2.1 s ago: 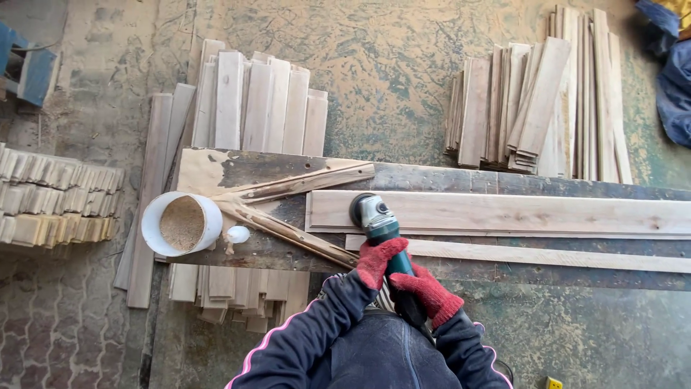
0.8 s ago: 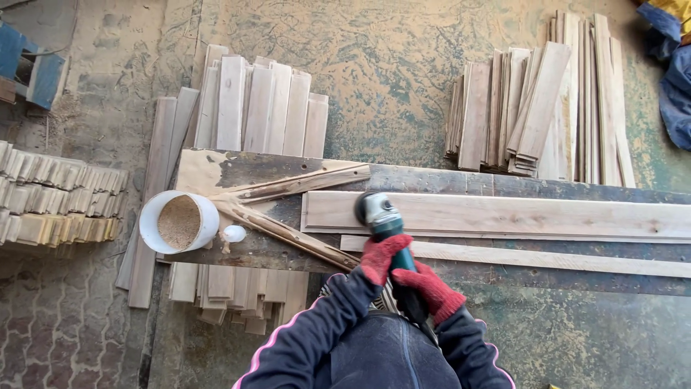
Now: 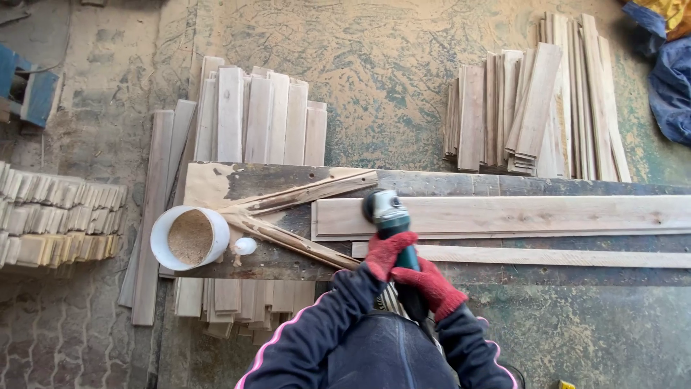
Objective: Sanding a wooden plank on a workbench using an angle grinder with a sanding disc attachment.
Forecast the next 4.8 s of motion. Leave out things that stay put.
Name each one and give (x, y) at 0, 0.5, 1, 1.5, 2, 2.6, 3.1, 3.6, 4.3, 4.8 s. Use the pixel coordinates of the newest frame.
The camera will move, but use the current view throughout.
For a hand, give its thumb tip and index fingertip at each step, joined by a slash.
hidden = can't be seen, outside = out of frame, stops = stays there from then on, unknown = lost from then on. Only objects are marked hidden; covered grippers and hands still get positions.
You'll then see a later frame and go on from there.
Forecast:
teal angle grinder with sanding disc: (397, 240) (367, 241) (490, 227) (490, 228) (508, 225) (502, 225) (464, 226) (504, 223) (476, 251) (476, 253)
left hand: (414, 238)/(404, 230) (385, 228)/(372, 229) (507, 225)/(489, 219) (509, 226)/(491, 223) (527, 223)/(509, 220) (521, 224)/(504, 219) (482, 219)/(464, 220) (519, 222)/(503, 217) (498, 253)/(487, 248) (496, 255)/(484, 246)
right hand: (388, 277)/(396, 271) (359, 272)/(368, 262) (486, 254)/(488, 252) (490, 258)/(491, 254) (501, 254)/(503, 253) (502, 256)/(500, 255) (471, 260)/(468, 254) (504, 256)/(503, 254) (478, 290)/(469, 282) (470, 284)/(465, 283)

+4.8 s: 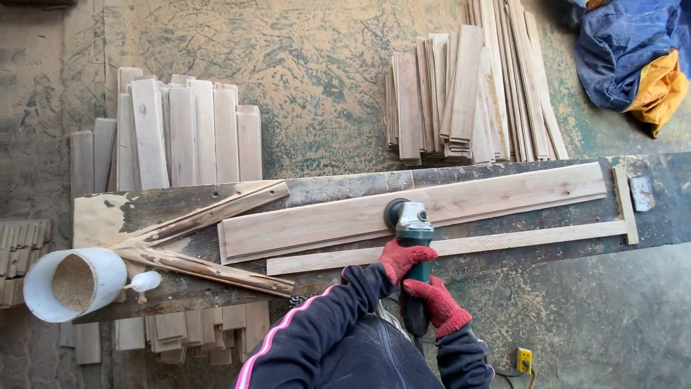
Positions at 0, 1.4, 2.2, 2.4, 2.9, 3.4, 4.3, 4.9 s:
teal angle grinder with sanding disc: (415, 253) (411, 237) (300, 260) (327, 252) (416, 242) (357, 241) (413, 250) (330, 251)
left hand: (430, 255)/(423, 246) (427, 237)/(418, 229) (322, 253)/(314, 249) (350, 250)/(341, 244) (433, 242)/(426, 235) (369, 241)/(365, 234) (426, 254)/(419, 245) (342, 255)/(341, 247)
right hand: (411, 286)/(408, 284) (414, 265)/(409, 268) (297, 300)/(309, 289) (321, 290)/(333, 283) (417, 269)/(411, 271) (362, 272)/(363, 270) (413, 282)/(409, 284) (339, 289)/(341, 285)

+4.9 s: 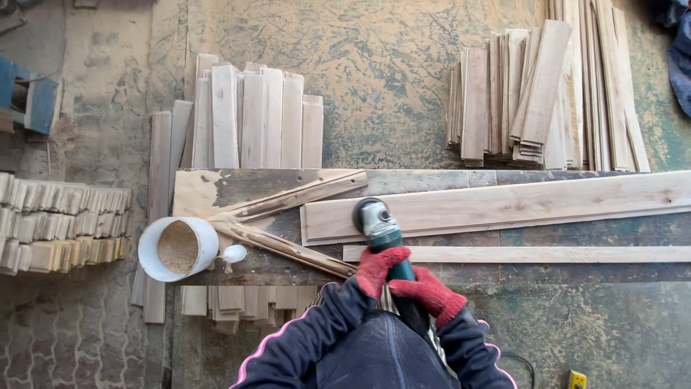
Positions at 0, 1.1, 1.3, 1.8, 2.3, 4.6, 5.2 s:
teal angle grinder with sanding disc: (389, 250) outside outside outside (679, 370) (634, 299) (471, 271)
long wide wooden plank: (505, 206) (515, 211) (522, 205) (553, 111) (607, 40) (519, 240) (506, 232)
left hand: (403, 254)/(399, 246) (503, 238)/(508, 180) (508, 232)/(521, 172) (544, 125)/(528, 116) (630, 18)/outside (425, 256)/(417, 249) (493, 282)/(490, 270)
right hand: (396, 288)/(395, 285) outside/(637, 374) outside outside/(635, 388) (658, 375)/(656, 349) (605, 318)/(592, 290) (463, 338)/(463, 317)

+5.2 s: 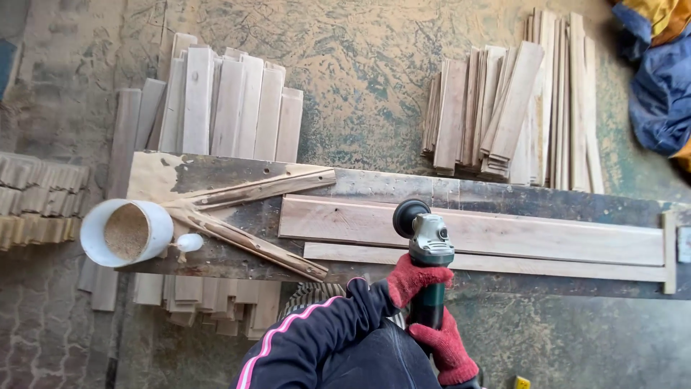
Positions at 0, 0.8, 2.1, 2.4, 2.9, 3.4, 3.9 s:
teal angle grinder with sanding disc: (429, 265) (445, 253) (390, 239) (367, 234) (326, 231) (368, 239) (471, 255)
left hand: (446, 276)/(446, 265) (463, 274)/(453, 257) (403, 265)/(399, 250) (381, 260)/(377, 246) (353, 242)/(343, 232) (390, 255)/(380, 243) (480, 276)/(466, 259)
right hand: (417, 329)/(419, 309) (433, 306)/(437, 293) (376, 290)/(381, 277) (355, 288)/(361, 275) (312, 292)/(327, 274) (359, 298)/(372, 281) (444, 302)/(458, 294)

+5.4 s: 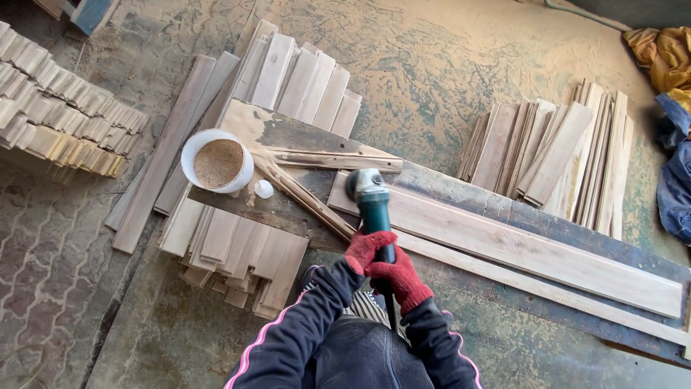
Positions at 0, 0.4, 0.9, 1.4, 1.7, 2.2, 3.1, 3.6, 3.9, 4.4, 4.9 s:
teal angle grinder with sanding disc: (375, 218) (405, 227) (376, 219) (483, 262) (448, 247) (365, 230) (418, 244) (368, 232) (403, 238) (360, 227) (436, 243)
left hand: (394, 234)/(384, 228) (415, 249)/(406, 240) (395, 237)/(384, 228) (483, 281)/(472, 266) (456, 268)/(443, 257) (385, 248)/(374, 241) (430, 270)/(422, 259) (386, 255)/(379, 249) (414, 265)/(409, 255) (378, 250)/(373, 241) (445, 270)/(439, 260)
right hand: (367, 270)/(377, 259) (384, 274)/(393, 266) (365, 269)/(376, 260) (450, 293)/(459, 292) (420, 288)/(432, 283) (356, 284)/(369, 273) (404, 294)/(405, 284) (361, 285)/(369, 273) (388, 291)/(390, 282) (356, 280)/(362, 267) (415, 289)/(416, 280)

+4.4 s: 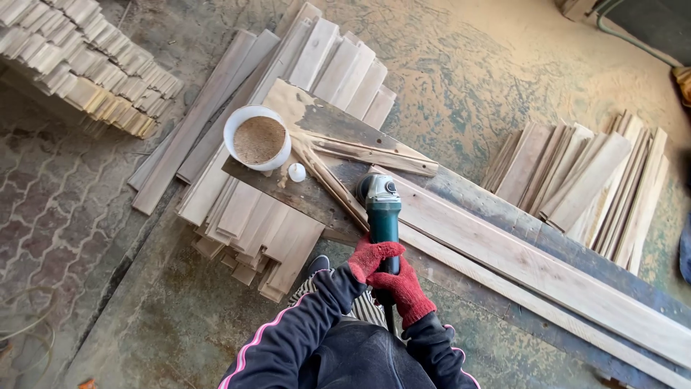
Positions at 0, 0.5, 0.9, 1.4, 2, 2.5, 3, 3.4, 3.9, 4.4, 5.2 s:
teal angle grinder with sanding disc: (383, 226) (458, 252) (472, 267) (387, 231) (484, 277) (471, 280) (410, 251) (478, 288) (441, 254) (402, 232) (473, 265)
left hand: (399, 251)/(393, 241) (465, 280)/(458, 269) (477, 294)/(469, 283) (405, 252)/(394, 243) (489, 305)/(481, 296) (479, 309)/(472, 297) (422, 280)/(418, 268) (483, 318)/(475, 308) (449, 281)/(443, 271) (423, 241)/(409, 230) (487, 277)/(480, 265)
right hand: (374, 278)/(380, 266) (431, 295)/(431, 286) (443, 304)/(442, 296) (379, 284)/(387, 273) (454, 318)/(453, 310) (441, 323)/(442, 315) (394, 305)/(399, 292) (444, 329)/(445, 320) (419, 302)/(421, 294) (388, 283)/(397, 273) (470, 288)/(457, 290)

